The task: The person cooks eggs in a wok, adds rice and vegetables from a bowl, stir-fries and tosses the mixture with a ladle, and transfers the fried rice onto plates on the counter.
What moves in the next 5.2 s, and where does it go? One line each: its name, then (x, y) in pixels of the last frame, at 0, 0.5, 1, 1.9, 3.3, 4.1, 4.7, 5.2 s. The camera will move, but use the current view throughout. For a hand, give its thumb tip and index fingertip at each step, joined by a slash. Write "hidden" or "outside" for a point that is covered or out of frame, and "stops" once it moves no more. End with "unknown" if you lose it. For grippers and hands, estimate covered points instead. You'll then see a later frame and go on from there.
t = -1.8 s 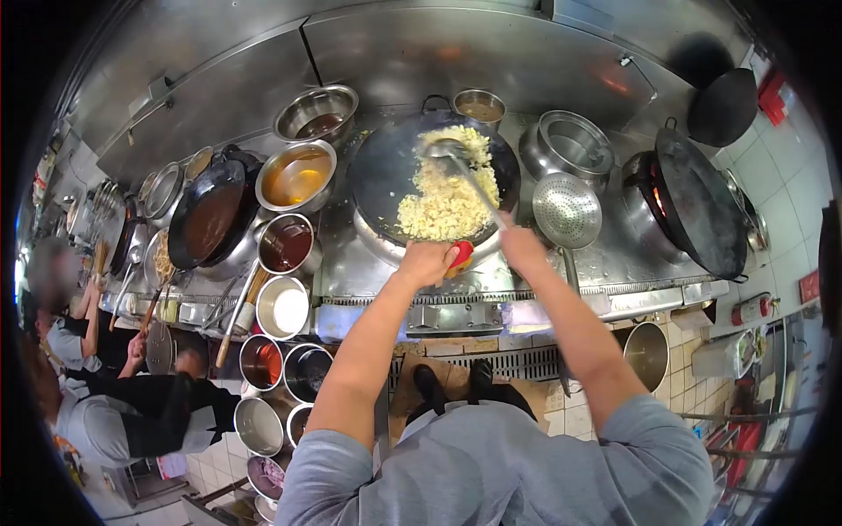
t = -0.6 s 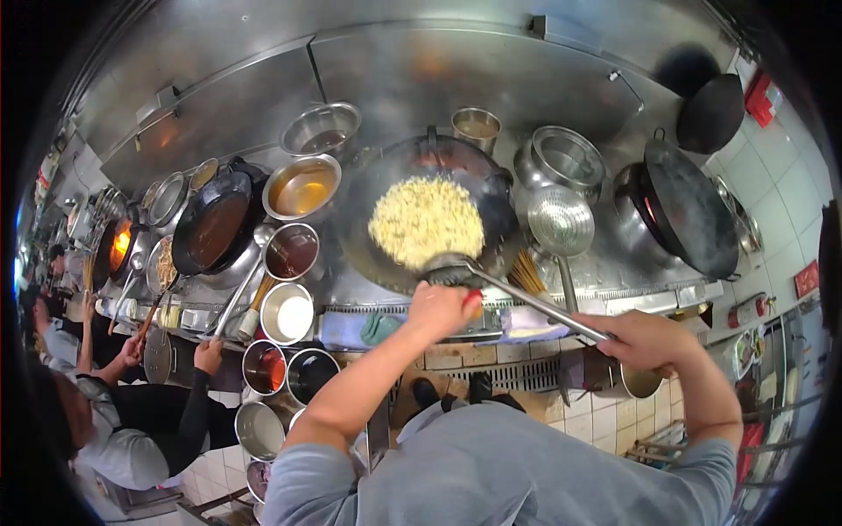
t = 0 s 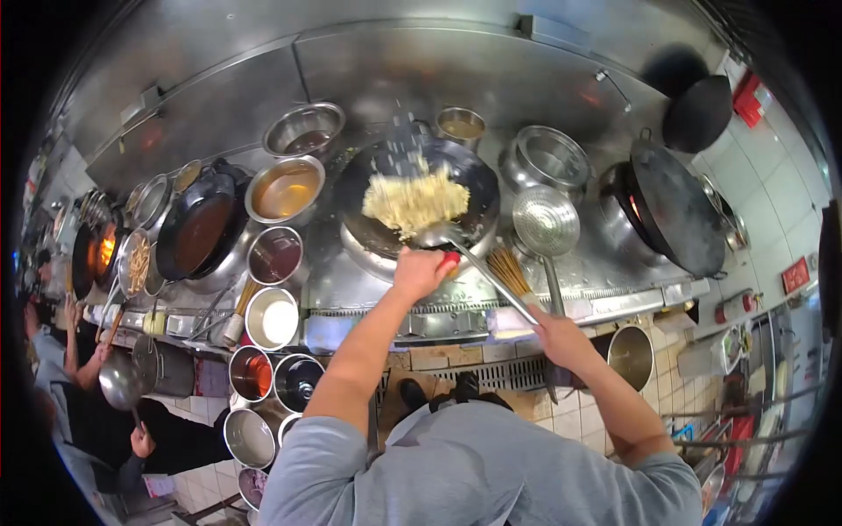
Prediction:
black wok with fried rice: (417, 197) (418, 190) (420, 197) (417, 211) (414, 190) (418, 189) (417, 189) (421, 230)
long steel ladle with wooden grip: (489, 276) (466, 250) (466, 253) (498, 275) (445, 162) (432, 150) (458, 159) (483, 169)
red and yellow cloth: (450, 263) (445, 265) (449, 264) (455, 281) (448, 263) (444, 264) (443, 263) (473, 292)
left hand: (451, 265)/(438, 267) (441, 264)/(429, 266) (451, 264)/(437, 269) (462, 279)/(447, 290) (449, 262)/(435, 261) (446, 264)/(432, 266) (444, 265)/(430, 269) (475, 284)/(454, 288)
right hand: (537, 330)/(530, 304) (513, 290)/(504, 269) (515, 293)/(508, 265) (562, 324)/(543, 291) (446, 96)/(459, 111) (437, 87)/(444, 103) (469, 103)/(475, 121) (496, 61)/(509, 73)

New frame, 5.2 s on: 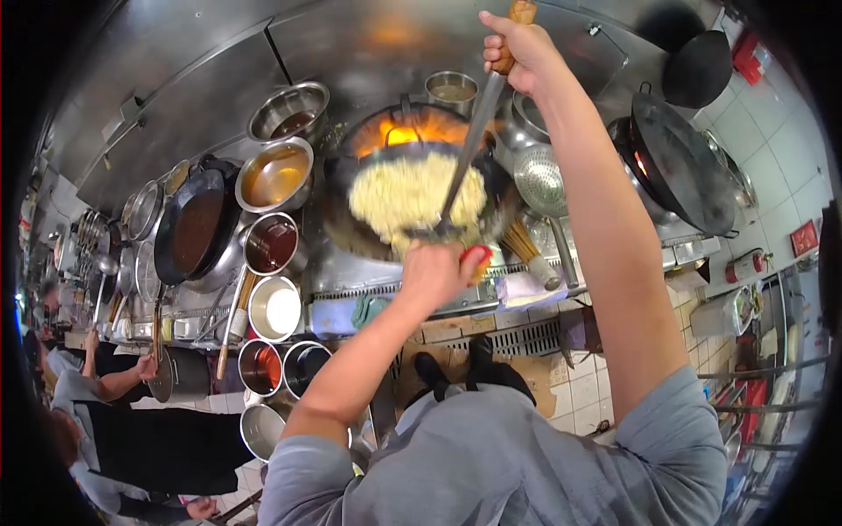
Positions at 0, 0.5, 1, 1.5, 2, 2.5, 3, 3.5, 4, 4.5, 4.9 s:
black wok with fried rice: (416, 200) (425, 195) (419, 194) (409, 180) (411, 184) (419, 200) (418, 221) (409, 208) (409, 195) (406, 171) (406, 165)
long steel ladle with wooden grip: (476, 129) (506, 148) (489, 170) (456, 188) (447, 182) (463, 172) (489, 197) (497, 188) (489, 190) (433, 123) (470, 140)
red and yellow cloth: (478, 262) (474, 249) (469, 239) (463, 257) (462, 272) (473, 295) (486, 296) (479, 260) (473, 234) (455, 231) (443, 231)
left hand: (479, 253)/(457, 259) (481, 241)/(455, 256) (477, 236)/(451, 241) (472, 257)/(454, 262) (471, 277)/(455, 279) (476, 293)/(460, 302) (492, 290)/(474, 290) (484, 256)/(463, 267) (480, 231)/(457, 240) (460, 233)/(445, 233) (442, 234)/(430, 233)
right hand: (479, 13)/(494, 25) (522, 37)/(545, 51) (516, 72)/(531, 86) (494, 123)/(509, 134) (491, 133)/(508, 145) (503, 119)/(521, 128) (529, 107)/(551, 118) (551, 91)/(573, 102) (556, 117)/(578, 133) outside (483, 45)/(484, 66)

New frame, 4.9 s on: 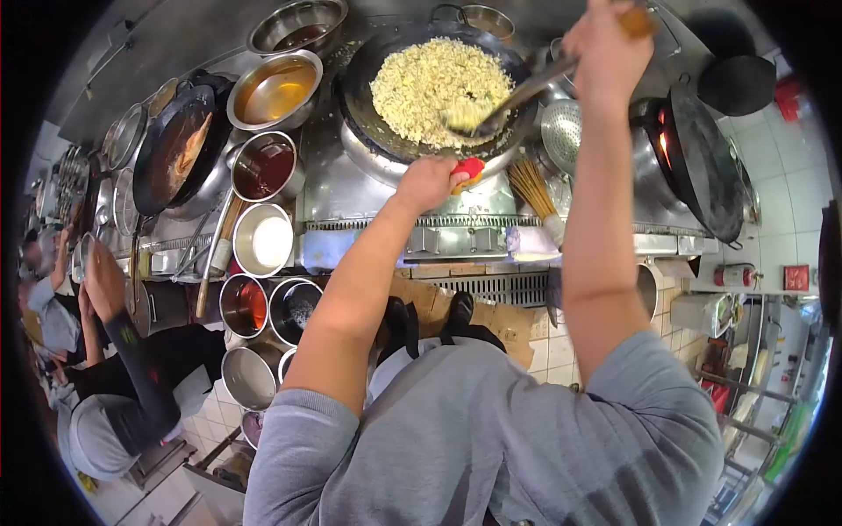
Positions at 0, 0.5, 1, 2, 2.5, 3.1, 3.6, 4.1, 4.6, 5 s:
black wok with fried rice: (437, 92) (441, 93) (437, 90) (441, 92) (440, 92) (441, 91) (436, 87) (436, 111) (443, 117) (434, 98)
long steel ladle with wooden grip: (537, 83) (531, 50) (489, 34) (480, 141) (490, 96) (537, 126) (530, 172) (507, 145) (570, 207) (532, 198)
red and yellow cloth: (467, 171) (471, 171) (471, 172) (470, 176) (472, 173) (470, 174) (475, 168) (494, 219) (513, 193) (488, 198)
left hand: (467, 175)/(451, 171) (469, 175)/(451, 169) (469, 171)/(452, 168) (471, 174)/(450, 175) (474, 173)/(452, 175) (467, 173)/(453, 168) (476, 174)/(459, 174) (493, 222)/(477, 223) (518, 183)/(494, 186) (493, 195)/(471, 200)
right hand: outside/(576, 11) outside outside (497, 172)/(489, 178) (547, 141)/(533, 116) (573, 182)/(571, 160) (565, 266)/(566, 224) (553, 216)/(541, 180) (639, 275)/(617, 235) (579, 275)/(576, 241)

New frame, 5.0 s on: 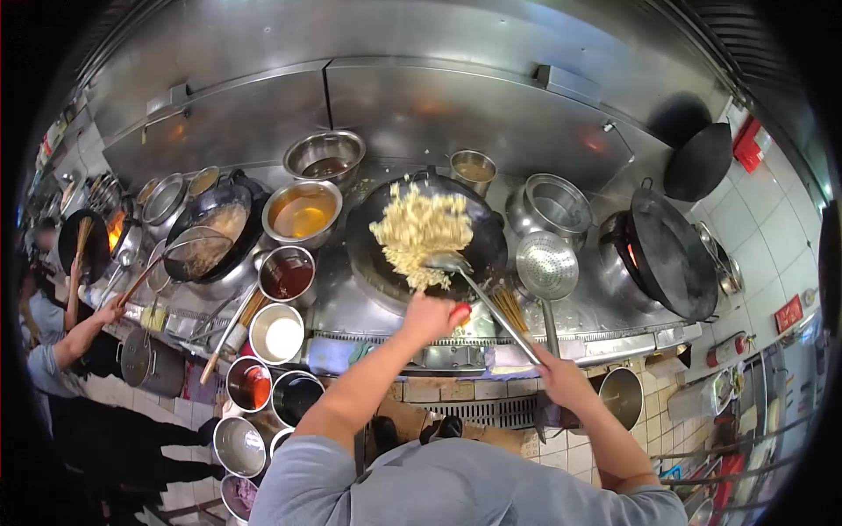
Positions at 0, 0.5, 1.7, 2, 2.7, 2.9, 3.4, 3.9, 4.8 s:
long steel ladle with wooden grip: (496, 313) (450, 280) (471, 268) (499, 314) (523, 204) (569, 178) (500, 218) (456, 287) (531, 300)
red and yellow cloth: (460, 314) (441, 297) (460, 332) (455, 314) (461, 297) (456, 302) (448, 357) stops
green cloth: (360, 352) (360, 352) (360, 352) (360, 352) (360, 352) (360, 352) (360, 352) (367, 353) (418, 304)
left hand: (467, 313)/(450, 318) (442, 297)/(432, 295) (465, 340)/(451, 341) (460, 313)/(446, 316) (457, 302)/(450, 301) (446, 309)/(443, 305) (442, 352)/(434, 349) (372, 368)/(352, 335) (401, 279)/(422, 290)
right hand: (539, 371)/(534, 344) (482, 328)/(481, 309) (518, 326)/(506, 300) (558, 365)/(543, 337) (612, 308)/(595, 268) (637, 298)/(633, 259) (544, 238)/(526, 221) (498, 330)/(487, 328) (581, 329)/(571, 309)

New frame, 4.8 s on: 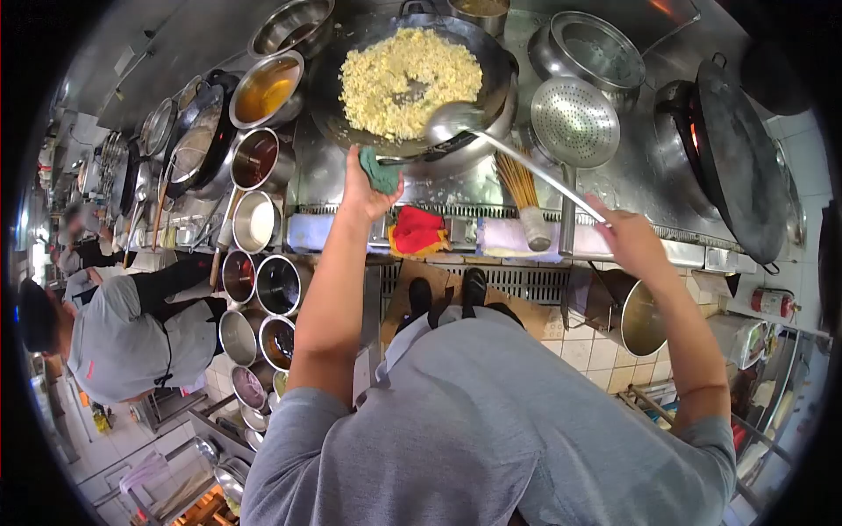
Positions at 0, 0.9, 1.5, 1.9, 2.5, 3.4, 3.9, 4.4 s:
black wok with fried rice: (410, 87) (407, 75) (402, 94) (391, 106) (394, 100) (411, 105) (427, 104) (419, 108)
long steel ladle with wooden grip: (533, 168) (423, 127) (452, 136) (476, 236) (471, 155) (453, 211) (453, 211) (430, 227)
green cloth: (380, 171) (398, 157) (400, 190) (384, 216) (379, 189) (390, 218) (392, 221) (382, 215)
left hand: (353, 144)/(384, 153) (407, 140)/(417, 144) (411, 180)/(419, 181) (392, 203)/(400, 199) (395, 180)/(397, 184) (396, 207)/(401, 210) (406, 209)/(410, 219) (390, 207)/(393, 210)
right hand: (597, 225)/(585, 192) (454, 182)/(456, 155) (495, 200)/(486, 160) (544, 329)/(525, 274) (499, 250)/(505, 211) (478, 302)/(479, 287) (453, 284)/(453, 266) (413, 280)/(412, 265)

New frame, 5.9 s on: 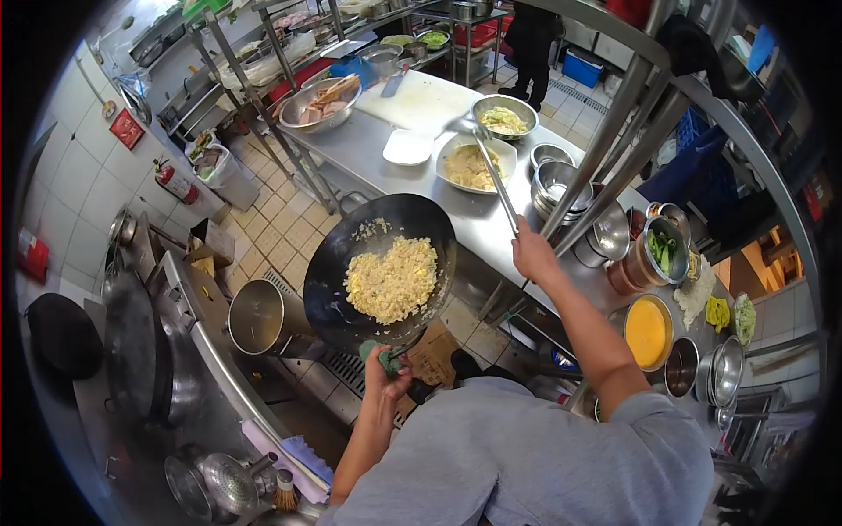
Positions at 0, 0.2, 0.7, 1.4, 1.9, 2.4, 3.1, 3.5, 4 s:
black wok with fried rice: (380, 276) (348, 272) (337, 304) (321, 300) (337, 311) (332, 232) (326, 272) (343, 308) (333, 301)
long steel ladle with wooden grip: (497, 181) (438, 246) (424, 275) (345, 342) (400, 349) (418, 177) (409, 317) (429, 314) (349, 315)
green cloth: (380, 355) (357, 342) (350, 368) (336, 347) (338, 372) (333, 304) (333, 327) (350, 362) (364, 372)
left hand: (386, 345)/(394, 350) (360, 328)/(368, 331) (352, 357)/(359, 360) (339, 341)/(342, 345) (344, 361)/(349, 365) (337, 290)/(343, 295) (336, 313)/(342, 316) (350, 347)/(356, 350) (371, 367)/(368, 363)
right hand: (514, 244)/(521, 224) (455, 317)/(464, 317) (471, 343)/(478, 331) (378, 347)/(377, 350) (434, 374)/(428, 368) (465, 204)/(463, 205) (429, 347)/(430, 325) (480, 376)/(476, 348) (380, 338)/(380, 335)

